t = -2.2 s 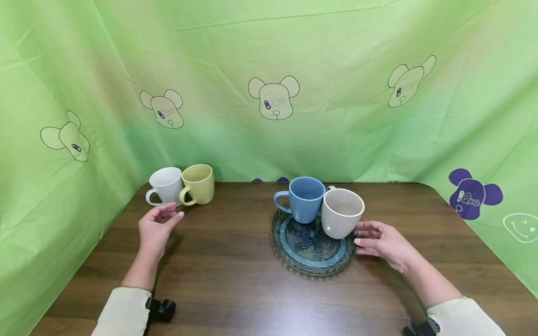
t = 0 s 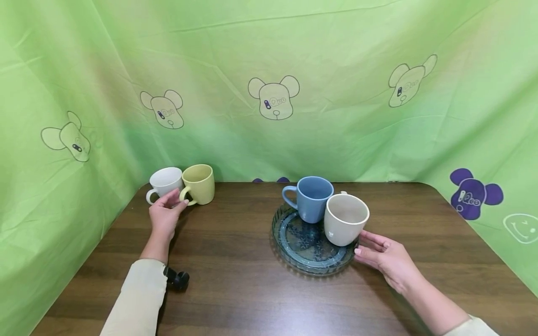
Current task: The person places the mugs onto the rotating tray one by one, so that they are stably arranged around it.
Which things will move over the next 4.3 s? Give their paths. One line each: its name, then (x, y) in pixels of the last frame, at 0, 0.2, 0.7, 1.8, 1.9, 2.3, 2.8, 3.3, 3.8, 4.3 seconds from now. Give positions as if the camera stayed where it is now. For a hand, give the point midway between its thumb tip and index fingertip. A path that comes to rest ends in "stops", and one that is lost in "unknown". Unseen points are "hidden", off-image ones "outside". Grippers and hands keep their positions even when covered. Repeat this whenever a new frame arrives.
yellow mug: (198, 185) (198, 185) (199, 184) (204, 188) (205, 188) (209, 190) (214, 191) (222, 194) (226, 196) (230, 195)
left hand: (197, 195) (198, 195) (201, 196) (205, 202) (206, 202) (208, 203) (211, 206) (217, 208) (221, 209) (225, 209)

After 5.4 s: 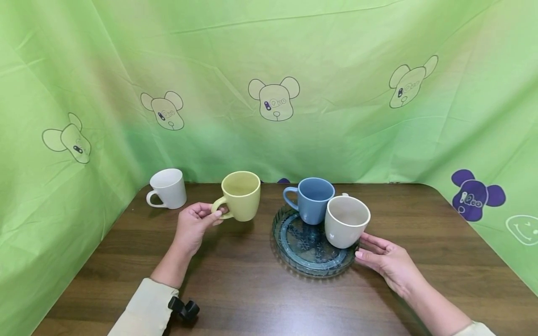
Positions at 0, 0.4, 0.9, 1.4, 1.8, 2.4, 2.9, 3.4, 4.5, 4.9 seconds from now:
yellow mug: (241, 196) (247, 197) (254, 197) (267, 200) (280, 203) (289, 212) stops
left hand: (233, 211) (239, 212) (247, 214) (260, 219) (273, 224) (285, 232) (289, 234) (295, 238) (291, 235) (289, 233)
right hand: (373, 244) (373, 244) (372, 244) (372, 244) (374, 244) (373, 244) (374, 245) (374, 245) (375, 247) (386, 236)

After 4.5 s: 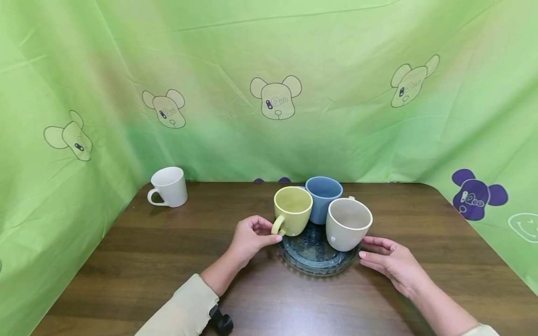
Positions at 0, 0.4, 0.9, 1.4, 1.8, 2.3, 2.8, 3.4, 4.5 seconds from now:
yellow mug: (293, 211) (293, 210) (295, 206) (298, 204) (300, 202) (303, 201) (304, 201) (310, 198) (314, 197)
blue mug: (323, 198) (324, 198) (331, 197) (335, 197) (339, 198) (342, 199) (344, 200) (349, 207) (351, 211)
beige mug: (348, 224) (348, 225) (348, 230) (346, 233) (343, 236) (341, 237) (340, 238) (332, 240) (328, 241)
left hand: (292, 233) (290, 232) (289, 223) (286, 219) (278, 218) (260, 217) (239, 215) (221, 208) (191, 201)
right hand: (376, 246) (387, 235) (383, 236) (378, 239) (377, 244) (378, 244) (378, 242) (374, 251) (371, 245)

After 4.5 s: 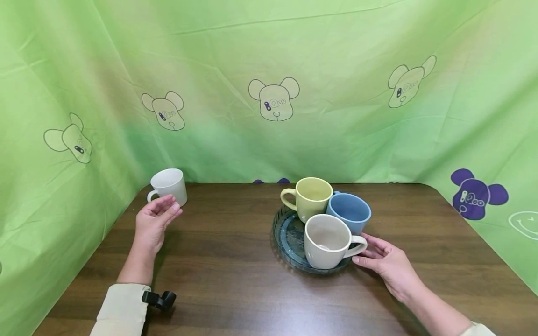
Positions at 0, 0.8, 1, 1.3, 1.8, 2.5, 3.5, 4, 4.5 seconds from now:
left hand: (190, 202) (174, 198) (170, 196) (168, 195) (170, 193) (172, 196) stops

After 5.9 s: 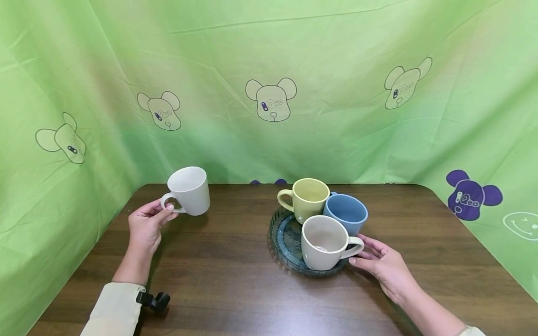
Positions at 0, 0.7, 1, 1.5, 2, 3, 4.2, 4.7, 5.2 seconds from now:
white mug: (189, 191) (202, 197) (209, 198) (219, 198) (227, 200) (243, 203) (277, 210) (286, 213) (285, 219)
left hand: (185, 202) (199, 208) (205, 210) (213, 213) (221, 216) (239, 221) (272, 230) (285, 237) (291, 246)

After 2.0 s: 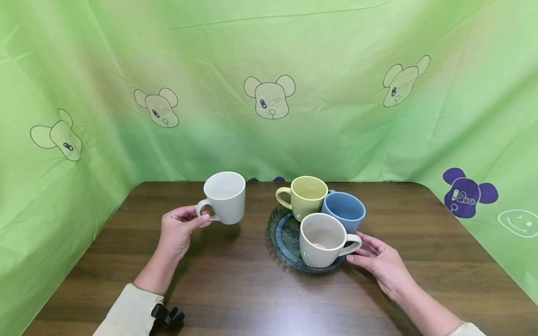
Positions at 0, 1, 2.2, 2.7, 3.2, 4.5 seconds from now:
white mug: (225, 198) (242, 201) (275, 208) (284, 211) stops
left hand: (220, 214) (238, 219) (270, 228) (283, 235) (290, 243) (287, 233)

